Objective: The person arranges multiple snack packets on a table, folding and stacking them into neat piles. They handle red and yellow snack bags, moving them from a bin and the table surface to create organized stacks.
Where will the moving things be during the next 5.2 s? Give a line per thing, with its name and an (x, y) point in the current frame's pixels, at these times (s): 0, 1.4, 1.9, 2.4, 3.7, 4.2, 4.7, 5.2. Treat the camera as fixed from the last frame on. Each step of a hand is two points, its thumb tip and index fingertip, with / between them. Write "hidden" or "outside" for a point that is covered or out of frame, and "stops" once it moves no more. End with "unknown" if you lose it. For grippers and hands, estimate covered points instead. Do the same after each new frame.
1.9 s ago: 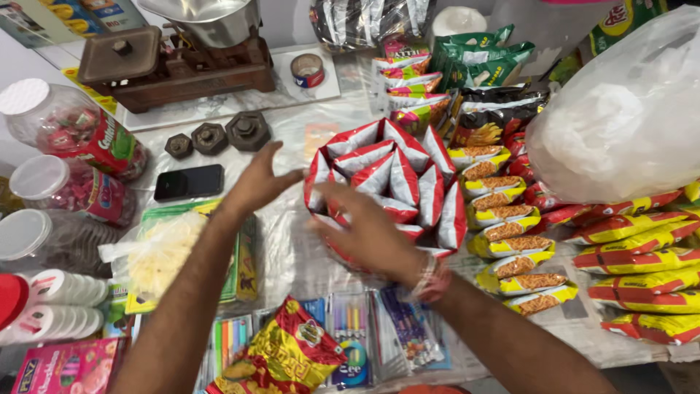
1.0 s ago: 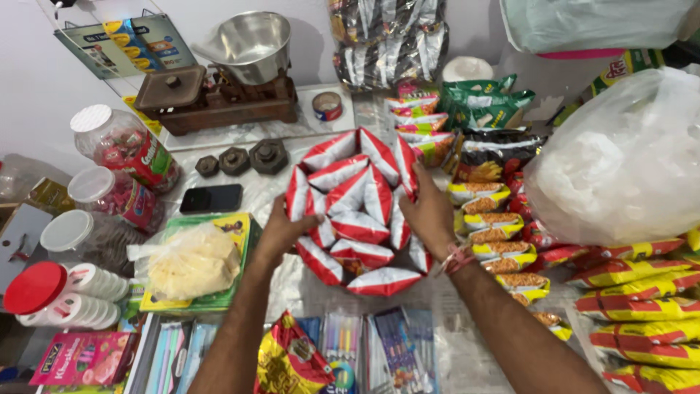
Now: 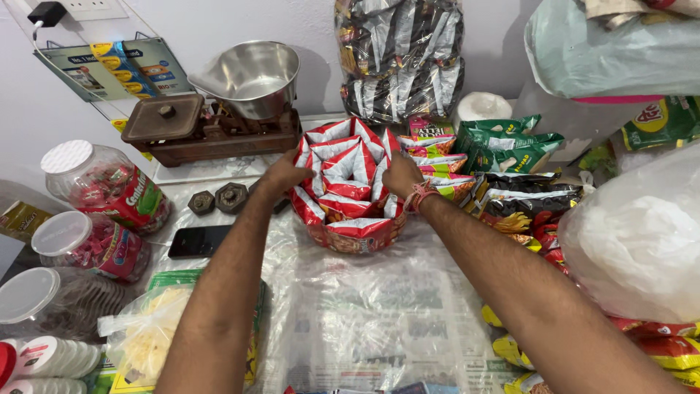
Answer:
left hand: (312, 175)/(299, 152) (323, 164)/(315, 145) (325, 162)/(314, 146) (318, 171)/(302, 148) (318, 167)/(303, 147) (325, 183)/(312, 161) (353, 194)/(333, 167) (377, 215)/(356, 183)
right hand: (387, 170)/(392, 159) (380, 168)/(383, 146) (384, 173)/(390, 162) (382, 170)/(387, 150) (362, 225)/(372, 189) (364, 228)/(375, 192) (360, 234)/(375, 195) (378, 257)/(393, 212)

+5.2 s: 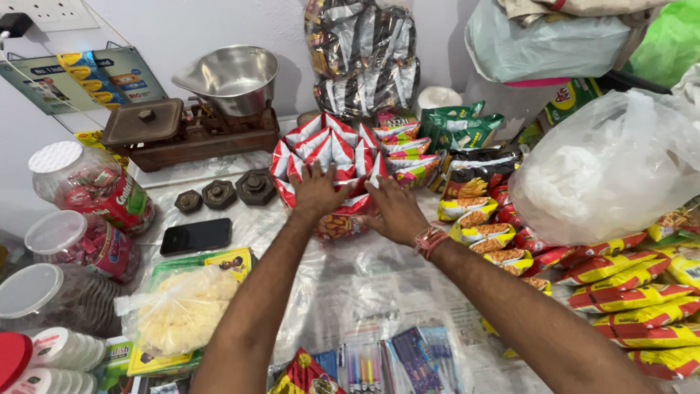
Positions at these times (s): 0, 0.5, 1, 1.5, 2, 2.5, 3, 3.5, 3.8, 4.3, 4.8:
yellow and red snack bag: (305, 377) (305, 377) (305, 377) (305, 377) (305, 377) outside outside (409, 328) (440, 308) (416, 250) (441, 183)
dark blue pack of pens: (416, 360) (416, 360) (413, 388) (402, 381) outside (408, 388) stops
left hand: (354, 187)/(332, 163) (414, 260)/(402, 233) (423, 381)/(416, 351) (417, 377)/(413, 349) (333, 390)/(323, 365) outside outside/(276, 392) (438, 372)/(428, 341) (478, 340)/(463, 314) (440, 257)/(430, 237) (428, 161)/(432, 162)
right hand: (361, 220)/(368, 180) (415, 281)/(413, 238) (430, 366)/(421, 335) (434, 375)/(420, 339) outside/(397, 368) outside outside/(356, 372) (461, 318)/(457, 294) (491, 289)/(500, 247) (469, 260)/(463, 233) (487, 208)/(509, 181)

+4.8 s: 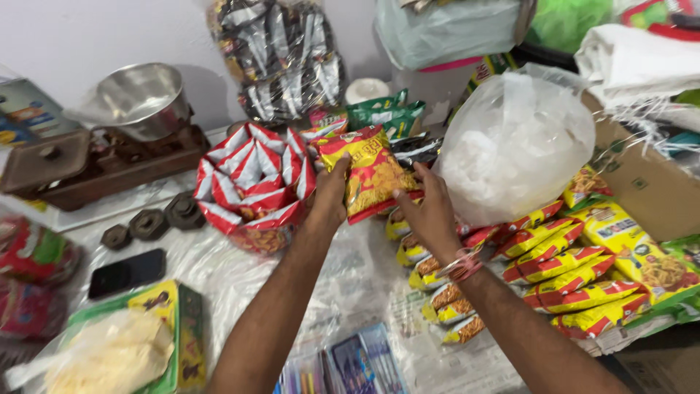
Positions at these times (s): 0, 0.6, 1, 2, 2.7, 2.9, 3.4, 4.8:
yellow and red snack bag: (369, 173) (396, 122) (389, 130) stops
left hand: (346, 154)/(354, 154) (387, 136)/(379, 112) (392, 160)/(389, 137) outside/(262, 382) outside outside outside outside
right hand: (397, 192)/(415, 164) (384, 171)/(396, 131) (390, 203)/(398, 156) outside/(271, 385) outside outside outside outside

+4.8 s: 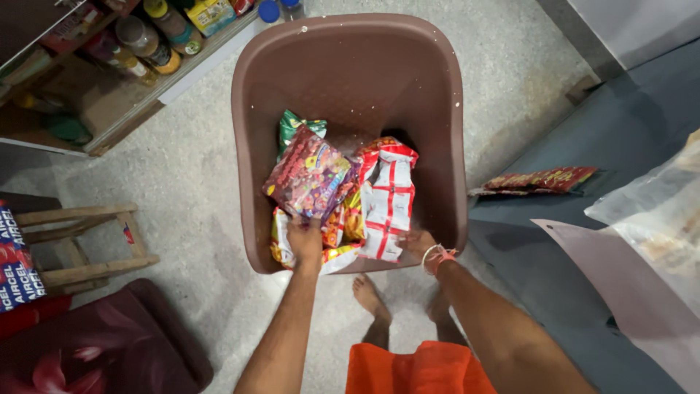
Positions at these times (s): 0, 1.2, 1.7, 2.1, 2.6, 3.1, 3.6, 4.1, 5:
strip of red Chipseez packets: (386, 199) outside hidden hidden hidden outside outside outside hidden
left hand: (316, 216)/(309, 217) (616, 353)/(686, 260) unknown

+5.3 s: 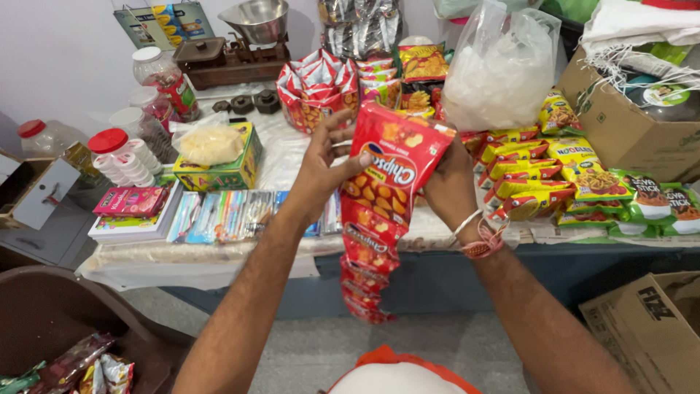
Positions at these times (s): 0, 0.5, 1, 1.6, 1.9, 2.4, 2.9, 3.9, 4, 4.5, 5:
strip of red Chipseez packets: (385, 197) (383, 211) (400, 210) (405, 201) (423, 184) (409, 195) (380, 227) (404, 199) (403, 201) (397, 217) (392, 219)
left hand: (368, 160)/(352, 116) (370, 173)/(376, 162) (388, 178)/(382, 173) (396, 196)/(386, 173) (400, 234)/(403, 208) (389, 198)/(397, 197) (339, 154)/(378, 178) (380, 203)/(380, 208) (381, 206)/(385, 205) (383, 215)/(368, 192) (380, 211)/(368, 179)
right hand: (409, 157)/(421, 131) (426, 149)/(410, 135) (417, 157)/(419, 146) (409, 188)/(426, 144) (429, 155)/(458, 114) (430, 167)/(469, 110) (432, 226)/(429, 170) (455, 168)/(431, 160) (457, 171)/(427, 155) (426, 190)/(427, 148) (404, 210)/(410, 163)

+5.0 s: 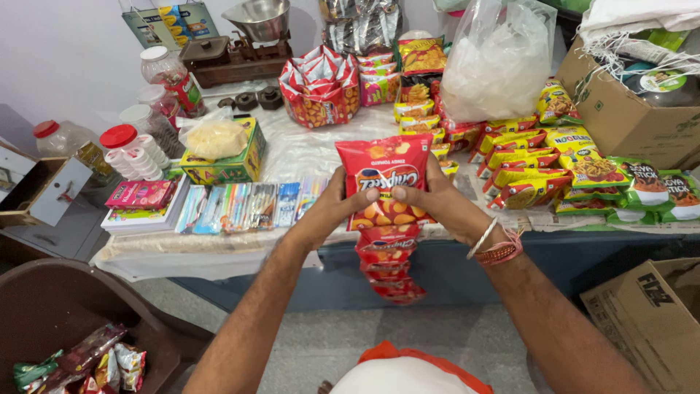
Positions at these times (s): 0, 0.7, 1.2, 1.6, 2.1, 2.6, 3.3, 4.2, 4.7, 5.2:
strip of red Chipseez packets: (385, 202) (378, 203) (389, 178) (379, 152) (391, 191) (394, 189) (323, 144) (306, 181) (326, 126) (330, 79)
left hand: (372, 193)/(362, 166) (361, 179)/(354, 152) (341, 207)/(344, 207) (304, 165)/(344, 177) (334, 165)/(352, 162) (369, 182)/(370, 175) (310, 150)/(294, 135) (307, 172)/(300, 146) (328, 116)/(308, 88) (319, 80)/(298, 76)
right hand: (395, 192)/(402, 149) (384, 189)/(392, 145) (407, 147)/(399, 124) (404, 120)/(374, 124) (428, 178)/(400, 177) (439, 175)/(406, 173) (383, 116)/(389, 95) (345, 152)/(360, 139) (348, 125)/(359, 88) (371, 71)/(373, 25)

